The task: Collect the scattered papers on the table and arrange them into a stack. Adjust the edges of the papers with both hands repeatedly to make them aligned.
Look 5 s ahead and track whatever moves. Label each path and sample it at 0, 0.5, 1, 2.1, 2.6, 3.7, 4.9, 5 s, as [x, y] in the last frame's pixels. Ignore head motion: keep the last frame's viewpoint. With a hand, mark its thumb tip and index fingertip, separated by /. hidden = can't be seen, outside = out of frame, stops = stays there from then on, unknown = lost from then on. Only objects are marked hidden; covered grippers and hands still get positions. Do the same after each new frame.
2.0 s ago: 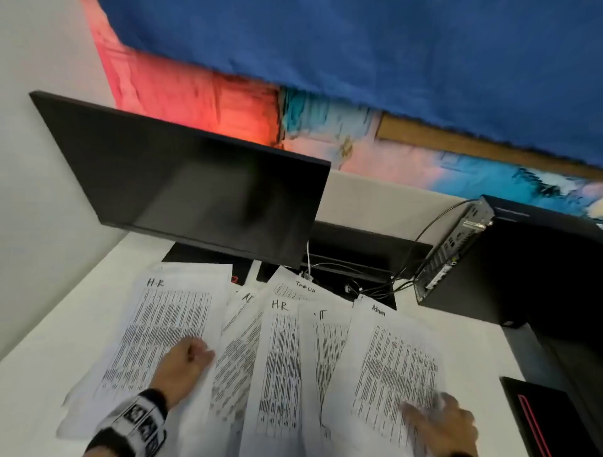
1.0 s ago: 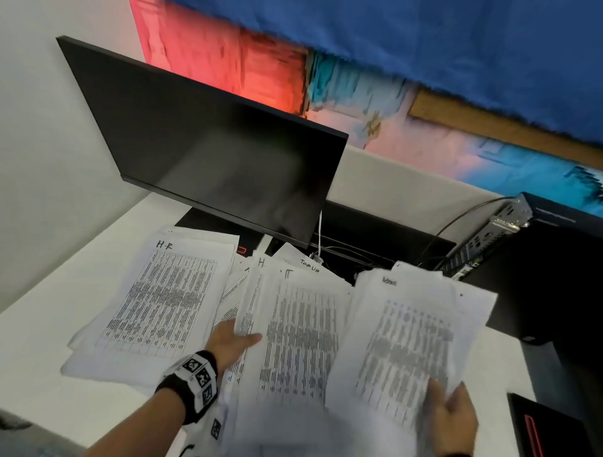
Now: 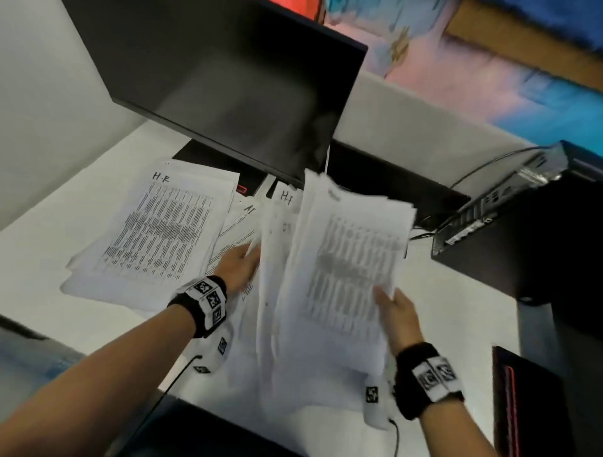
stack of printed white papers: [334, 283] [305, 291] [247, 283] [199, 200] [251, 276] [275, 194] [283, 170] [271, 167]
left hand: [272, 241]/[266, 262] [276, 242]/[268, 247] [143, 209]/[99, 202] [133, 170]/[134, 145] [229, 261]/[199, 235] [202, 158]/[202, 124] [232, 147]/[229, 122] [228, 137]/[212, 107]
right hand: [377, 285]/[378, 280] [332, 290]/[338, 281] [308, 301]/[321, 300] [291, 289]/[301, 284] [285, 272]/[313, 283] [319, 233]/[329, 200] [310, 203]/[329, 178] [303, 202]/[320, 176]

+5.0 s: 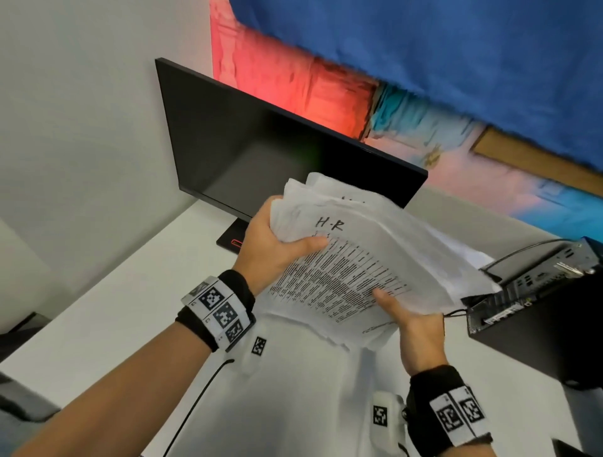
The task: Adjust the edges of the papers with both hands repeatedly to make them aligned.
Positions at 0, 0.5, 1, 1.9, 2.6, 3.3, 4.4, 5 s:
stack of printed white papers: [351, 266] [321, 244] [327, 274] [313, 292] [314, 280] [316, 275] [323, 282] [321, 294]
left hand: [320, 242]/[300, 214] [261, 207]/[265, 203] [258, 259]/[257, 240] [259, 238]/[255, 245] [271, 260]/[259, 244] [266, 222]/[261, 228] [276, 264]/[270, 250] [267, 231]/[264, 241]
right hand: [377, 296]/[391, 273] [364, 325]/[373, 319] [390, 300]/[393, 284] [361, 313]/[380, 297] [398, 282]/[395, 280] [394, 272]/[399, 271] [374, 316]/[381, 299] [405, 288]/[409, 290]

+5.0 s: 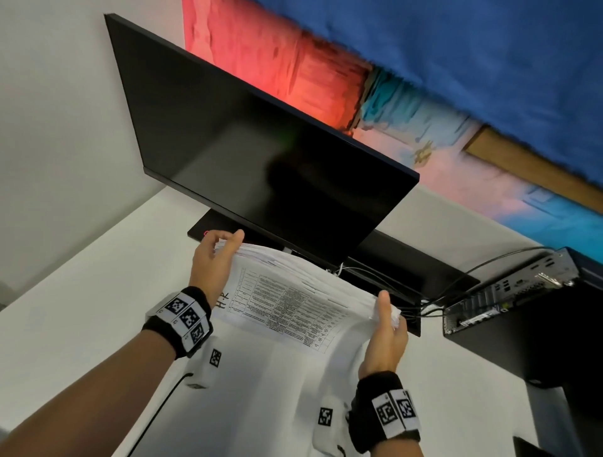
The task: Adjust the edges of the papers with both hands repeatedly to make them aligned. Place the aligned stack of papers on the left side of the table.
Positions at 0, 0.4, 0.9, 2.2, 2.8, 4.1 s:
stack of printed white papers: [297, 300] [292, 296] [294, 288] [292, 284] [297, 285] [312, 287]
left hand: [240, 230]/[237, 240] [248, 263]/[248, 253] [256, 268]/[243, 249] [244, 264]/[243, 258] [241, 260]/[243, 255] [251, 255]/[254, 237]
right hand: [386, 296]/[390, 296] [353, 301]/[382, 294] [342, 331]/[354, 314] [358, 320]/[359, 311] [352, 324]/[361, 312] [375, 315]/[388, 285]

